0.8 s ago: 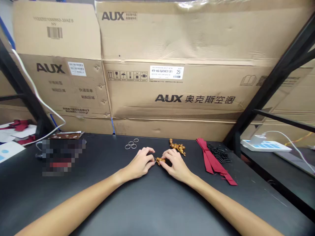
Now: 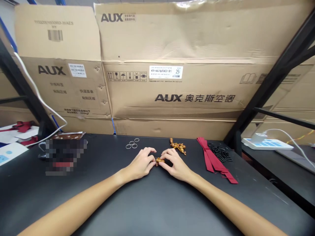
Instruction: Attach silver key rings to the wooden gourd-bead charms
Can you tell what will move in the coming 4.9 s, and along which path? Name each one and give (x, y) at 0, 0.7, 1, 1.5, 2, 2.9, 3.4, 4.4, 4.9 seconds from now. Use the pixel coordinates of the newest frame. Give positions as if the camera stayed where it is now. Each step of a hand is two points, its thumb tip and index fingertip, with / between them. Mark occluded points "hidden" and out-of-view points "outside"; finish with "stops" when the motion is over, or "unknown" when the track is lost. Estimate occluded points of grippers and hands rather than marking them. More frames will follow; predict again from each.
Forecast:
wooden gourd charm with key ring: (158, 160) (160, 159) (160, 158) (161, 142) stops
silver key ring: (134, 146) (134, 146) (134, 146) (134, 146) (134, 146) (134, 146) (134, 146) (149, 150) (149, 155)
left hand: (155, 162)/(156, 165) (155, 162)/(155, 165) (154, 162)/(154, 161) (155, 160)/(151, 148) (156, 164)/(155, 152) (155, 162)/(155, 153) (153, 160)/(151, 151) (152, 158)/(151, 151) (152, 158)/(153, 156)
right hand: (161, 162)/(161, 162) (162, 159)/(163, 159) (164, 159)/(162, 155) (161, 160)/(161, 152) (159, 168)/(158, 152) (159, 171)/(157, 155) unknown

